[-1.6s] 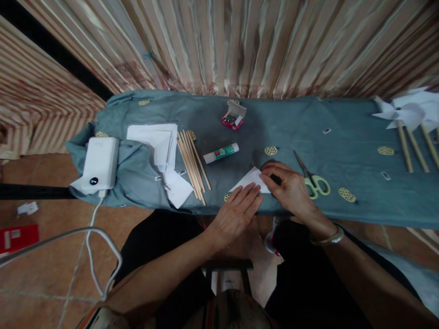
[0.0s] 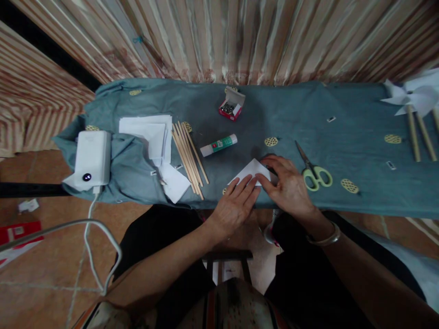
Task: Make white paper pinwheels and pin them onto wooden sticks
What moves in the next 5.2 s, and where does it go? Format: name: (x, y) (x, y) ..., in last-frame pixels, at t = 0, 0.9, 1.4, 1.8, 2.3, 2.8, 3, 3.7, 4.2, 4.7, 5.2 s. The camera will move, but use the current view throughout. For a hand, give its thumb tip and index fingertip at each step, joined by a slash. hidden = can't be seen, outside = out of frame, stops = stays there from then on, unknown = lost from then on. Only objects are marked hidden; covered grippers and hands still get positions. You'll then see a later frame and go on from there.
white paper square: (252, 174) (258, 175) (259, 173) (267, 179) (268, 180) (259, 182) (260, 184) (256, 180) stops
left hand: (250, 206)/(261, 190) (240, 203)/(244, 191) (235, 190)/(244, 176) (237, 184)/(250, 172) (261, 198)/(267, 193) (248, 190)/(252, 188) (247, 188)/(252, 187) (244, 186)/(244, 175) (243, 188)/(247, 182) stops
right hand: (259, 173)/(258, 163) (291, 176)/(281, 164) (277, 168)/(271, 163) (272, 175)/(270, 170) (277, 172)/(280, 172) (281, 190)/(264, 176) (277, 194)/(263, 191) (271, 184)/(269, 180) (271, 182)/(264, 183) stops

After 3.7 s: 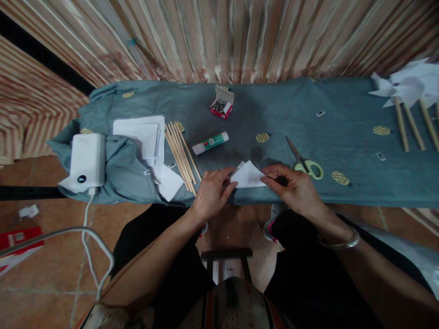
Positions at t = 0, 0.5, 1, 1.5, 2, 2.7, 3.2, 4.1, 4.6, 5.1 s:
left hand: (236, 182)/(237, 172) (235, 184)/(240, 178) (235, 184)/(239, 178) (235, 183)/(239, 178) (236, 183)/(240, 178) (236, 183)/(239, 178) (244, 192)/(246, 186) (225, 198)/(230, 189) (233, 199)/(239, 190) (236, 196)/(244, 184)
right hand: (262, 179)/(261, 175) (262, 178)/(255, 178) (262, 178)/(256, 179) (260, 179)/(254, 177) (260, 179)/(253, 177) (253, 187)/(240, 175) (252, 187)/(241, 178) (253, 188)/(239, 178) (267, 198)/(254, 188) (278, 186)/(273, 170)

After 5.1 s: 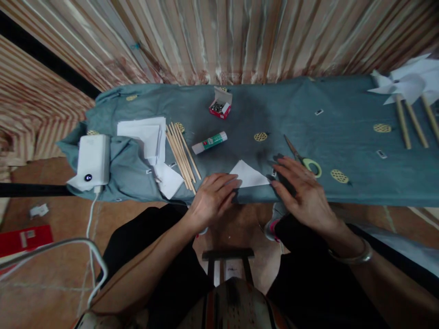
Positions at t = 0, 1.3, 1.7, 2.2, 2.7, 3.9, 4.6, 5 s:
white paper square: (247, 175) (244, 139) (241, 135) (250, 130) (245, 127) (243, 123) (246, 125) (246, 126)
green-handled scissors: (302, 161) (302, 161) (302, 161) (302, 161) (298, 162) (271, 171) stops
left hand: (234, 194)/(241, 182) (233, 146)/(232, 143) (233, 139)/(232, 139) (240, 138)/(237, 145) (230, 134)/(229, 142) (230, 131)/(231, 139) (234, 134)/(234, 140) (234, 135)/(234, 141)
right hand: (275, 184)/(271, 169) (279, 131)/(270, 124) (245, 147)/(248, 147) (292, 140)/(284, 149) (301, 171)/(300, 165) (272, 186)/(257, 171) stops

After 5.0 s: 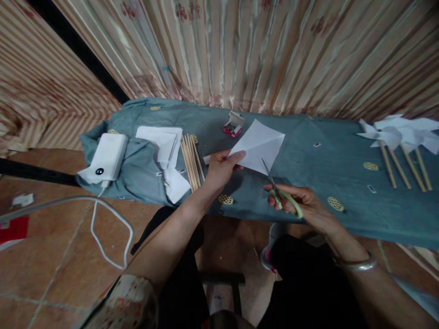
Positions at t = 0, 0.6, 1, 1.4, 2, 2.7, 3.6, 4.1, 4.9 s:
white paper square: (258, 146) (257, 147) (259, 149) (259, 149) (261, 152) (261, 152) (260, 155) (252, 149) (271, 162)
green-handled scissors: (276, 189) (274, 189) (275, 188) (275, 187) (275, 187) (275, 187) (274, 188) (311, 180) (302, 163)
left hand: (246, 152)/(245, 157) (244, 152)/(244, 158) (247, 154)/(246, 159) (247, 155)/(247, 160) (250, 157)/(249, 163) (250, 158)/(249, 163) (249, 158)/(249, 162) (241, 155)/(240, 159) (268, 169)/(265, 172)
right hand: (277, 203)/(264, 189) (273, 203)/(263, 190) (274, 201)/(263, 190) (273, 200)/(264, 190) (273, 198)/(263, 190) (272, 197)/(264, 190) (270, 199)/(262, 192) (306, 189)/(297, 181) (278, 171)/(288, 163)

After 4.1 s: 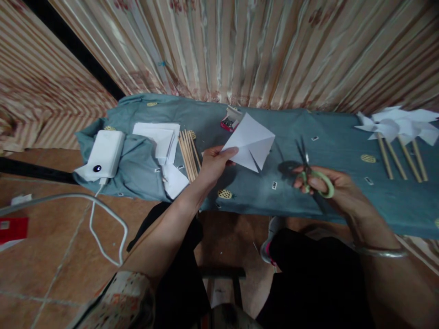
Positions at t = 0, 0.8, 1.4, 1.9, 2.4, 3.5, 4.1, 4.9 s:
white paper square: (249, 143) (269, 155) (256, 151) (235, 134) (241, 138) (241, 138) (244, 141) (248, 144)
green-handled scissors: (308, 171) (298, 153) (283, 152) (259, 184) (258, 183) (258, 183) stops
left hand: (238, 149)/(238, 153) (266, 162)/(262, 165) (258, 161)/(254, 160) (241, 141)/(235, 140) (245, 147)/(241, 144) (245, 146)/(239, 143) (245, 154)/(240, 151) (248, 156)/(243, 153)
right hand: (303, 181)/(295, 174) (275, 164)/(285, 156) (265, 159)/(271, 157) (255, 194)/(249, 188) (254, 194)/(247, 189) (254, 194)/(249, 188) (255, 192)/(250, 187) (256, 189)/(251, 186)

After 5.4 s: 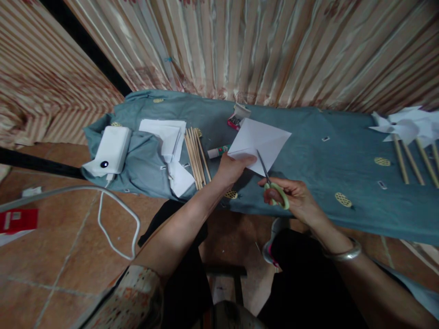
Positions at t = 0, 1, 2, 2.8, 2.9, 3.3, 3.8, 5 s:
white paper square: (259, 145) (258, 145) (257, 142) (283, 153) (282, 147) (255, 151) (244, 137) (250, 139)
green-handled scissors: (270, 181) (269, 181) (301, 164) (315, 158) (317, 154) (291, 160) (268, 186) (268, 185)
left hand: (257, 157)/(252, 155) (256, 158)/(251, 156) (251, 156)/(247, 152) (275, 157)/(270, 162) (278, 160)/(270, 165) (247, 155)/(247, 155) (234, 142)/(236, 143) (242, 142)/(243, 146)
right hand: (266, 190)/(259, 187) (265, 191)/(259, 189) (297, 169)/(285, 167) (291, 161)/(300, 158) (292, 157)/(300, 156) (274, 163)/(278, 160) (266, 196)/(255, 191) (266, 194)/(257, 189)

